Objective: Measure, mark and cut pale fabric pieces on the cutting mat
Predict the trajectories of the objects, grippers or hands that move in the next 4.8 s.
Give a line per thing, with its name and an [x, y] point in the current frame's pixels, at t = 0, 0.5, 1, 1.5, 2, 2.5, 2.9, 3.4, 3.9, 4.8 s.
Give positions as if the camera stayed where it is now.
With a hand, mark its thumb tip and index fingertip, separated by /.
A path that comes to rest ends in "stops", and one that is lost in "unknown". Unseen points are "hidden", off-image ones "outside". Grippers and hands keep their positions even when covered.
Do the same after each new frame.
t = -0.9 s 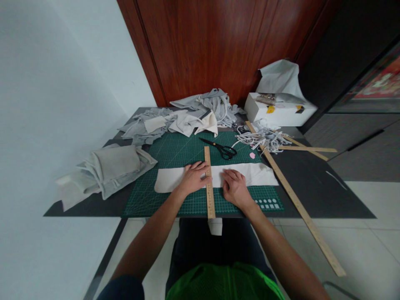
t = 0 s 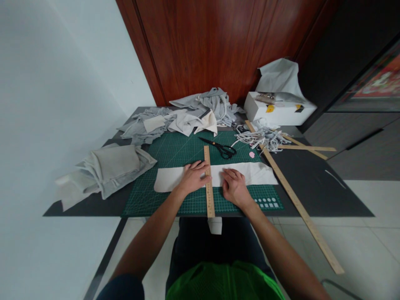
pink tailor's chalk: [252, 154] [252, 154] [251, 154] [231, 157] [212, 165] [211, 164] [212, 169] [214, 169] [212, 167] [232, 167]
right hand: [224, 182]/[219, 174] [227, 180]/[221, 173] [252, 154]/[252, 156] [232, 156]/[233, 157] [213, 164]/[212, 164] [212, 164]/[212, 163] [213, 170]/[212, 170] [216, 168]/[215, 168] [213, 167]/[213, 167] [232, 167]/[230, 164]

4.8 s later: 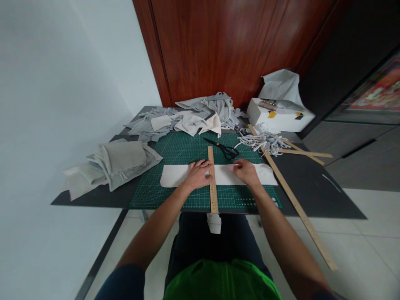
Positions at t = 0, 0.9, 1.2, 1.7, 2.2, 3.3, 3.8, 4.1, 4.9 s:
short wooden ruler: [212, 179] [211, 179] [211, 179] [200, 172] [202, 166] [202, 166] [201, 162] [197, 158] [196, 158]
black tailor's scissors: [224, 149] [223, 148] [223, 148] [231, 151] [245, 156] [241, 154] [229, 170] [225, 180] [229, 184]
pink tailor's chalk: [235, 166] [245, 155] stops
pale fabric strip: [219, 175] [219, 175] [219, 175] [219, 175] [218, 173] [215, 159] [211, 160] [209, 157] [209, 157]
left hand: [211, 176]/[215, 166] [210, 175]/[214, 167] [212, 177]/[213, 167] [213, 172]/[220, 166] [237, 167]/[235, 162] [217, 142]/[220, 141] [206, 162]/[208, 158] [207, 163]/[207, 162] [206, 167]/[207, 166]
right hand: [234, 166]/[233, 164] [229, 157]/[226, 151] [227, 160]/[226, 154] [229, 162]/[225, 158] [246, 166]/[243, 163] [236, 160]/[237, 164] [227, 171]/[230, 178] [224, 181]/[226, 189] [229, 185]/[230, 194]

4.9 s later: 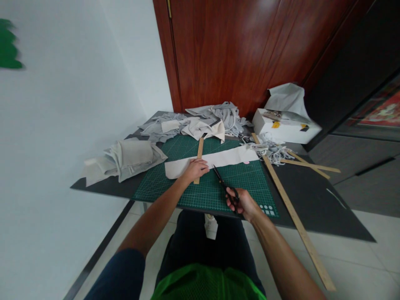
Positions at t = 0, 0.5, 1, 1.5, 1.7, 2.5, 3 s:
black tailor's scissors: [224, 186] [222, 180] [220, 178] [220, 179] [220, 177] [218, 173] [217, 172]
right hand: [225, 187]/[226, 196] [222, 183]/[223, 191] [220, 183]/[222, 190] [221, 184]/[223, 191] [220, 183]/[222, 189] [218, 179]/[219, 186] [217, 176]/[219, 183]

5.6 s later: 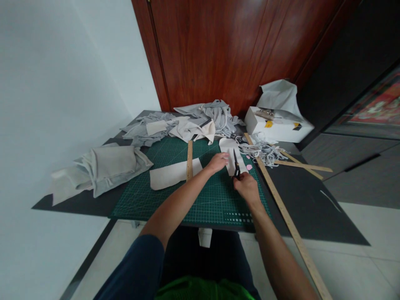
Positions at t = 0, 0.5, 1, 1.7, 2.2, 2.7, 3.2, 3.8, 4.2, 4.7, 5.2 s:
short wooden ruler: [189, 163] [188, 169] [194, 166] [208, 157] [224, 174] [224, 174] [224, 174] [224, 174] [208, 160] [216, 154] [217, 153]
pale fabric strip: [176, 173] [177, 174] [180, 175] [185, 173] [195, 167] [199, 165] [195, 170] [189, 173] [190, 170] [190, 171] [198, 167]
left hand: [225, 161]/[231, 156] [185, 162]/[190, 162] [193, 167]/[195, 165] [187, 160]/[187, 160] [192, 157]/[192, 152] [189, 162]/[191, 156] [192, 156]/[190, 159] [186, 154]/[186, 154] [182, 159]/[185, 154] [186, 168]/[192, 158] [190, 162]/[190, 165]
right hand: [234, 178]/[236, 178] [237, 183]/[237, 179] [201, 173]/[205, 170] [218, 168]/[218, 164] [202, 165]/[203, 160] [206, 162]/[206, 161] [202, 162]/[203, 163] [200, 167]/[201, 169] [215, 167]/[215, 163] [222, 166]/[220, 163] [226, 164]/[224, 161]

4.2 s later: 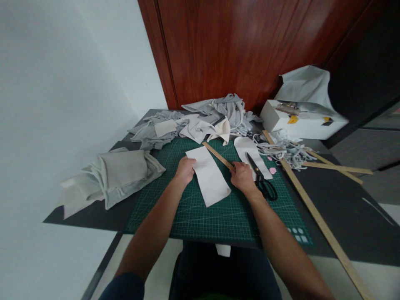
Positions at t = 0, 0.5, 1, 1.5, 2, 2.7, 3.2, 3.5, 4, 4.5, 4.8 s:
short wooden ruler: [226, 163] [235, 156] [237, 155] [230, 152] [215, 172] [211, 173] [212, 173] [212, 174] [215, 178] [217, 176] [214, 168]
pale fabric strip: [208, 176] [208, 176] [217, 172] [215, 172] [210, 183] [208, 179] stops
left hand: [198, 163]/[200, 156] [202, 171]/[208, 160] [207, 166]/[207, 168] [224, 185]/[224, 173] [218, 194]/[218, 181] [205, 185]/[209, 179] [205, 186]/[209, 177] [206, 187]/[210, 178] [207, 188]/[209, 179] [207, 189]/[208, 178] [203, 181]/[205, 171]
right hand: [233, 170]/[232, 164] [243, 169]/[239, 165] [248, 167]/[244, 163] [235, 166]/[236, 161] [224, 176]/[220, 172] [223, 180]/[218, 173] [224, 178]/[218, 173] [228, 181]/[219, 174] [226, 177]/[221, 176] [226, 179]/[217, 177] [222, 175]/[214, 170]

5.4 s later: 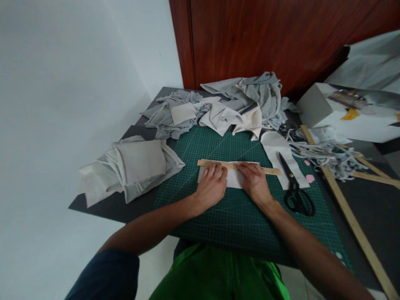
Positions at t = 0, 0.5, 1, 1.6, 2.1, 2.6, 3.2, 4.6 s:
left hand: [226, 181]/[227, 169] [226, 181]/[225, 169] [226, 182]/[228, 170] [232, 190]/[229, 173] [232, 190]/[228, 173] [231, 190]/[228, 173] [229, 186]/[228, 172] [227, 182]/[228, 171]
right hand: [247, 175]/[236, 168] [244, 179]/[238, 168] [244, 179]/[241, 170] [243, 179]/[241, 169] [243, 180]/[241, 169] [243, 180]/[241, 170] [244, 180]/[240, 169] [286, 157]/[288, 155]

